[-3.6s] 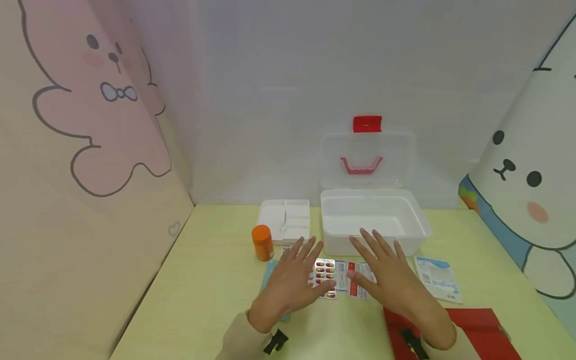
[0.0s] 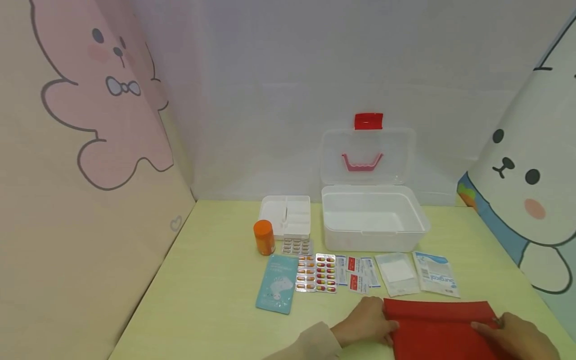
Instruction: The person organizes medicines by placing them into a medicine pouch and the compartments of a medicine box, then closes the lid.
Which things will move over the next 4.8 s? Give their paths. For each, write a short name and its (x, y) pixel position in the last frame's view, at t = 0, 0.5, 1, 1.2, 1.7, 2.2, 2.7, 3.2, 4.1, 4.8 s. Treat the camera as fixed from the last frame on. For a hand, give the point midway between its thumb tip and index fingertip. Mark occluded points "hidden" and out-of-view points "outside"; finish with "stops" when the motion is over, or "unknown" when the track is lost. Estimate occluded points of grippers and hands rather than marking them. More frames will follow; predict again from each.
red zippered medicine pouch: (443, 334) (449, 335) (453, 324) (448, 317) (435, 290) (413, 273) (403, 260) (390, 253) (376, 250) (375, 252)
left hand: (398, 327) (400, 322) (397, 305) (393, 296) (372, 270) (351, 252) (336, 241) (320, 233) (310, 234) (295, 229)

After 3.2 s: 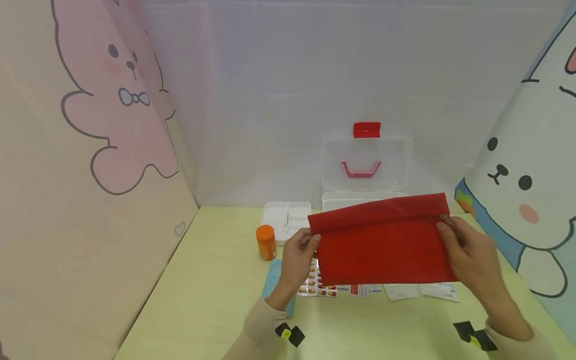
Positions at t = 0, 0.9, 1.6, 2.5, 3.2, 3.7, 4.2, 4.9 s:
red zippered medicine pouch: (383, 242) (369, 236) (367, 236) (357, 234) (353, 240) (355, 242) (357, 243) (355, 226)
left hand: (320, 235) (311, 236) (296, 232) (348, 224) (356, 217) (359, 215) (357, 218) (347, 215)
right hand: (438, 227) (419, 217) (408, 216) (378, 218) (361, 220) (360, 221) (366, 221) (371, 211)

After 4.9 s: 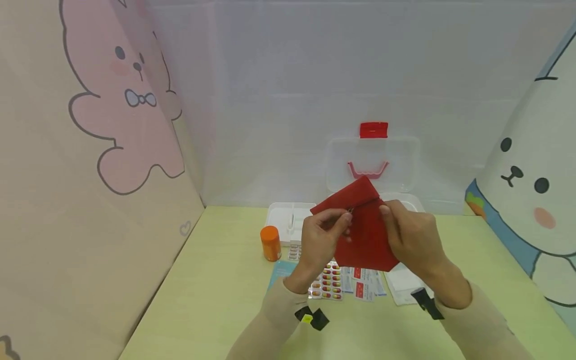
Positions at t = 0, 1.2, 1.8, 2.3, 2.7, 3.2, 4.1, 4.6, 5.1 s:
red zippered medicine pouch: (360, 229) (363, 220) (368, 217) (374, 217) (376, 218) (376, 218) (380, 210) hidden hidden
left hand: (352, 218) (340, 216) (330, 218) (322, 221) (317, 222) (315, 223) (318, 224) (321, 227) (314, 219)
right hand: (377, 214) (389, 204) (401, 201) (415, 200) (422, 201) (422, 199) (434, 200) unknown

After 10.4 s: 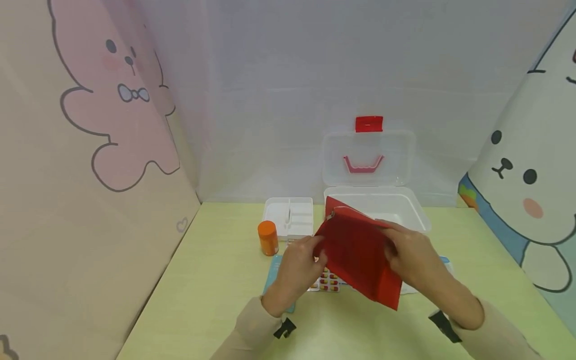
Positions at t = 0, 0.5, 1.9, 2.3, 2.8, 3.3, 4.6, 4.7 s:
red zippered medicine pouch: (359, 252) (367, 253) (378, 254) (376, 256) (376, 257) (376, 258) (368, 256) (366, 256)
light blue packet: (275, 273) (275, 273) (275, 273) (293, 274) (290, 273) (289, 276) (315, 244) (321, 246)
left hand: (325, 246) (341, 248) (287, 273) (285, 272) (276, 271) (272, 269) (300, 242) (307, 243)
right hand: (379, 238) (380, 241) (395, 240) (393, 242) (392, 243) (392, 244) (383, 246) (381, 246)

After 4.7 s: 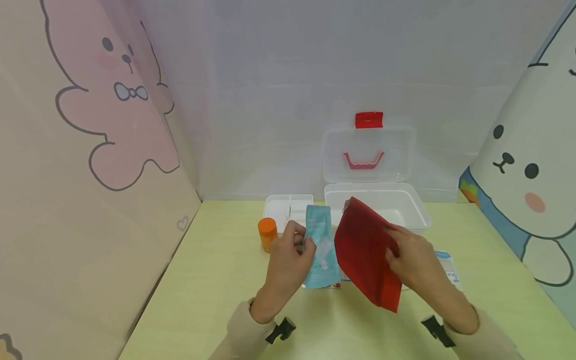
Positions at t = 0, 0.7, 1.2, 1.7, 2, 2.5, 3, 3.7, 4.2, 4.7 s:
red zippered medicine pouch: (367, 253) (368, 253) (364, 254) (365, 255) (368, 255) (373, 250) (392, 247) (397, 250) stops
light blue packet: (321, 247) (352, 250) (352, 253) (354, 257) (356, 258) (365, 250) (383, 247) (388, 250) (389, 253) (387, 257)
left hand: (308, 241) (341, 242) (343, 244) (347, 241) (342, 240) (318, 232) (302, 238) (308, 249) stops
right hand: (382, 243) (372, 240) (370, 240) (374, 242) (379, 241) (391, 237) (412, 234) (420, 236) (419, 237) (416, 239)

